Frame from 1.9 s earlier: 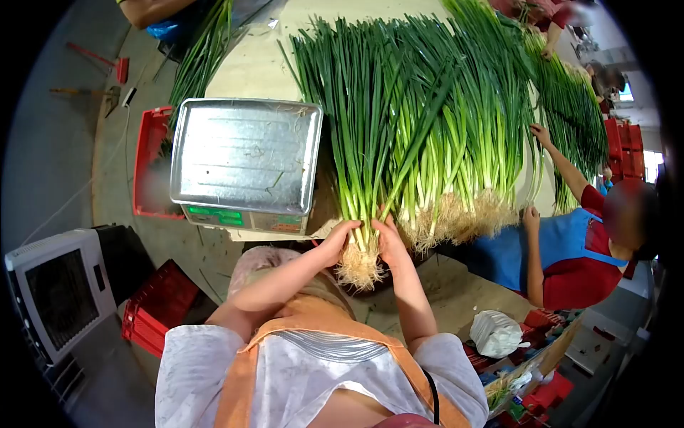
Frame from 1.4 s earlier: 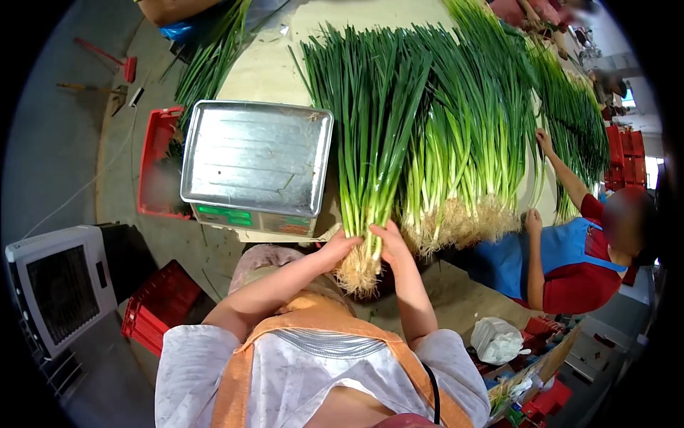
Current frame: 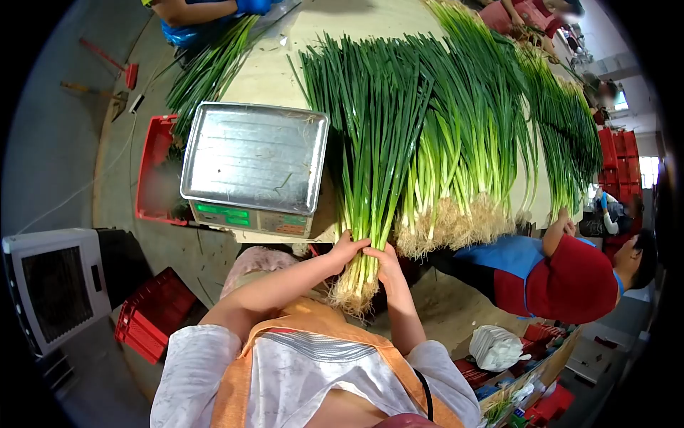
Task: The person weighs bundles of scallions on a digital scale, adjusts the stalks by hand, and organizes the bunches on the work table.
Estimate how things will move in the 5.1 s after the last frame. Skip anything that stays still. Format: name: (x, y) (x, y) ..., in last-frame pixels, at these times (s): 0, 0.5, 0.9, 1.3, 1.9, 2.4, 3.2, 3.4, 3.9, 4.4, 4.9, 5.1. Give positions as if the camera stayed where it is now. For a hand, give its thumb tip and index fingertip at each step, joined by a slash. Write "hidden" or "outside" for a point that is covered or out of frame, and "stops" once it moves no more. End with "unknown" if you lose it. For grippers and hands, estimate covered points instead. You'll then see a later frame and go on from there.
bundle of scallions: (374, 177) (371, 178) (373, 181) (378, 170) (216, 153) (218, 166) (197, 160) (214, 157) (222, 158) (231, 164) (241, 164) (248, 167)
left hand: (370, 239)/(353, 232) (368, 235)/(354, 239) (377, 249)/(366, 239) (363, 198)/(365, 184) (149, 163)/(156, 156) (122, 181)/(114, 180) (132, 128)/(126, 127) (158, 114)/(155, 109) (174, 115)/(173, 114) (83, 179)/(80, 179) (210, 201)/(207, 168) (249, 199)/(261, 148)
right hand: (365, 250)/(366, 238) (361, 257)/(364, 236) (361, 260)/(364, 241) (358, 284)/(363, 261) (306, 215)/(297, 184) (288, 181)/(280, 154) (283, 179)/(277, 152) (285, 179)/(277, 152) (286, 178)/(278, 151) (288, 182)/(282, 145) (367, 154)/(378, 146) (367, 161)/(375, 151)

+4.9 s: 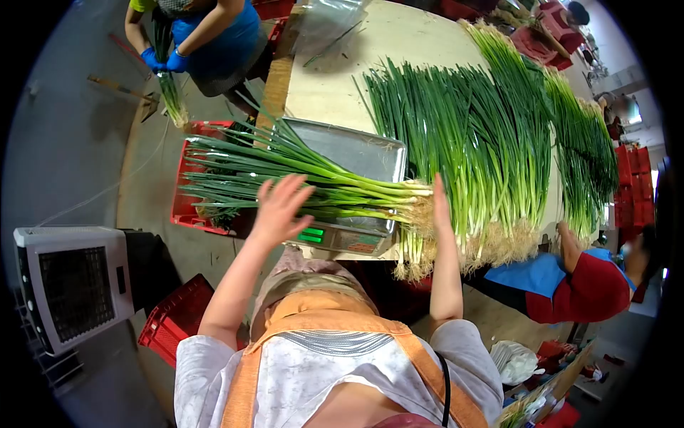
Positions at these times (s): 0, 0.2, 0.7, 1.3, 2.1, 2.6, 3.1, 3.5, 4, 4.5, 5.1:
bundle of scallions: (326, 184) (331, 188) (338, 190) (308, 185) (308, 185) (308, 185) (308, 185) (308, 185) (322, 184) (322, 171) (304, 96)
single scallion: hidden hidden hidden hidden (452, 139) (324, 171) (315, 174) hidden hidden hidden hidden
left hand: (300, 219)/(302, 188) (337, 219)/(355, 173) (336, 210)/(355, 175) (261, 222)/(249, 201) (245, 251)/(237, 236) (251, 254)/(245, 240) (249, 245)/(244, 232) (327, 216)/(338, 184) (341, 206)/(363, 174) (342, 186)/(363, 173) (314, 107)/(325, 86)
right hand: (443, 184)/(447, 176) (444, 190)/(445, 181) (425, 234)/(439, 216) (438, 218)/(432, 215) (466, 212)/(462, 209) (414, 196)/(418, 185) (420, 204)/(423, 196) (455, 205)/(460, 198) (456, 203)/(457, 190) (455, 216)/(449, 203) (440, 279)/(435, 271)

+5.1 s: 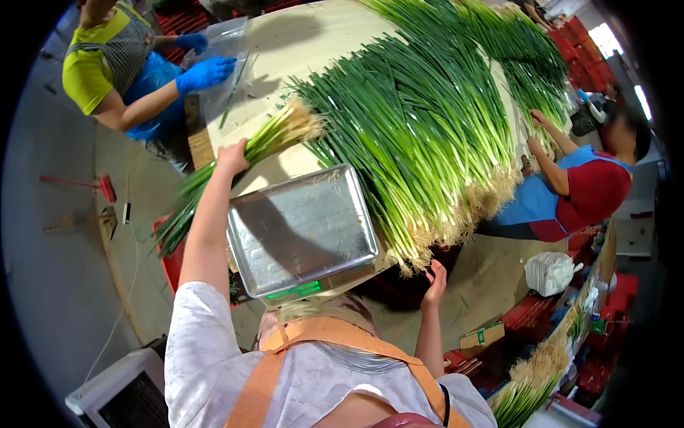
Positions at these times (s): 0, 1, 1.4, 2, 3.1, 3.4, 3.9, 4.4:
bundle of scallions: (233, 163) (192, 161) stops
small bunch of scallions: hidden (395, 170) (414, 176) (409, 211) (364, 226) (361, 231) (354, 241) (348, 239)
left hand: (247, 169)/(247, 142) (226, 277)/(215, 267) (251, 287)/(242, 278) (349, 273)/(344, 259) (333, 236)/(336, 219) (332, 236)/(332, 224) (329, 237)/(329, 232) (319, 236)/(307, 221)
right hand: (442, 267)/(434, 260) (396, 192)/(404, 186) (427, 202)/(425, 204) (425, 249)/(422, 254) (411, 277)/(409, 277) (409, 277)/(406, 278) (404, 278)/(403, 280) (402, 276)/(400, 276)

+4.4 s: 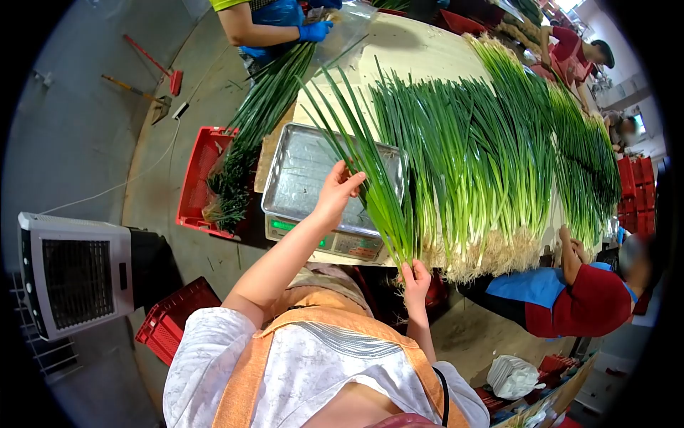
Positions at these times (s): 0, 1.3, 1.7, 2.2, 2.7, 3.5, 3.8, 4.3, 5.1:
small bunch of scallions: (381, 198) (362, 209) (350, 215) (335, 214) (338, 224) (367, 203) (366, 202) (386, 205) (410, 218)
left hand: (362, 173)/(357, 161) (281, 128)/(288, 127) (238, 177)/(243, 179) (256, 147)/(252, 137) (260, 143)/(267, 140) (207, 183)/(209, 177) (268, 239)/(261, 223) (322, 258)/(320, 242) (328, 263)/(327, 248)
right hand: (404, 265)/(402, 265) (405, 276)/(405, 274) (404, 276)/(408, 275) (401, 271)/(405, 268) (399, 279)/(403, 276) (396, 262)/(395, 265) (395, 263)/(394, 267) (402, 261)/(394, 262) (421, 257)/(405, 260)

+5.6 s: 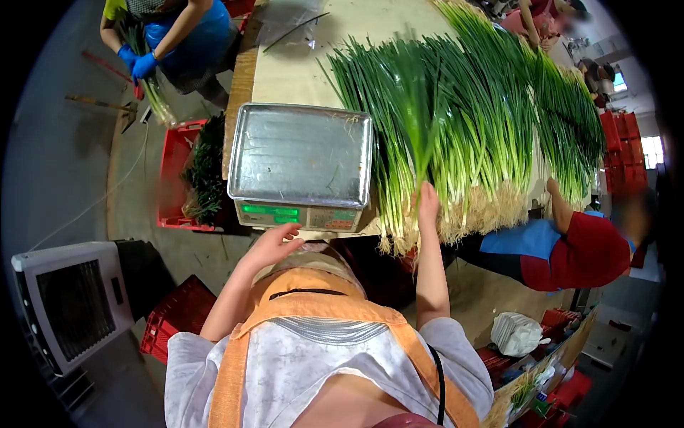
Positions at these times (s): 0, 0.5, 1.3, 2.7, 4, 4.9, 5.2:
bundle of scallions: hidden (390, 143) (395, 136) (294, 170) (272, 162) stops
left hand: (301, 241)/(298, 226) (300, 241)/(298, 226) (302, 240)/(298, 227) (297, 184)/(306, 150) (260, 200)/(252, 153) (206, 237)/(187, 218) (209, 239)/(194, 222)
right hand: (418, 184)/(415, 182) (383, 206)/(401, 177) (392, 196)/(410, 168) (341, 182)/(333, 154) (414, 203)/(422, 189) (417, 184)/(425, 169) (421, 167)/(426, 158)

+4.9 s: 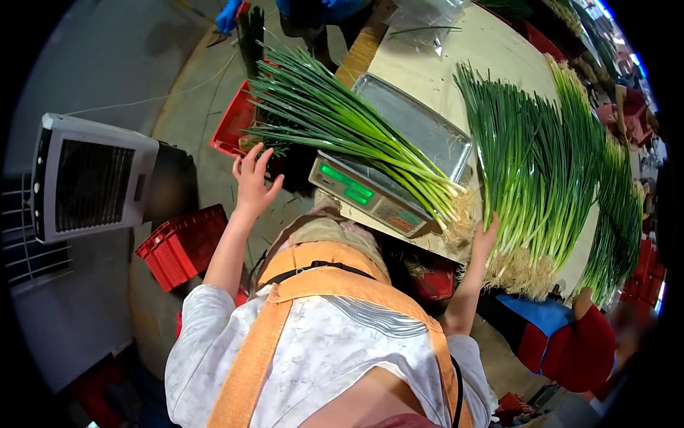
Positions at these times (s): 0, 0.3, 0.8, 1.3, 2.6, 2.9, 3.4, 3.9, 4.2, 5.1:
bundle of scallions: (363, 134) (363, 134) (363, 134) (363, 134) (379, 145) (372, 142) (366, 141) (370, 148) (391, 106) (392, 75)
single scallion: (487, 177) (499, 172) (428, 159) (427, 159) (493, 178) stops
left hand: (279, 177)/(271, 151) (280, 181)/(275, 157) (284, 183)/(284, 164) (295, 174)/(296, 159) (416, 174)/(431, 152) (393, 178)/(428, 153) (395, 170)/(425, 156) (395, 168)/(427, 158) (415, 126)/(436, 116) (405, 86)/(414, 74)
right hand: (483, 222)/(494, 212) (496, 209)/(502, 203) (463, 192)/(471, 180) (449, 180)/(457, 170) (492, 296)/(498, 296) (474, 238)/(484, 230) (475, 226)/(482, 216) (484, 238)/(491, 234) (477, 264)/(485, 263) (425, 231)/(447, 229)

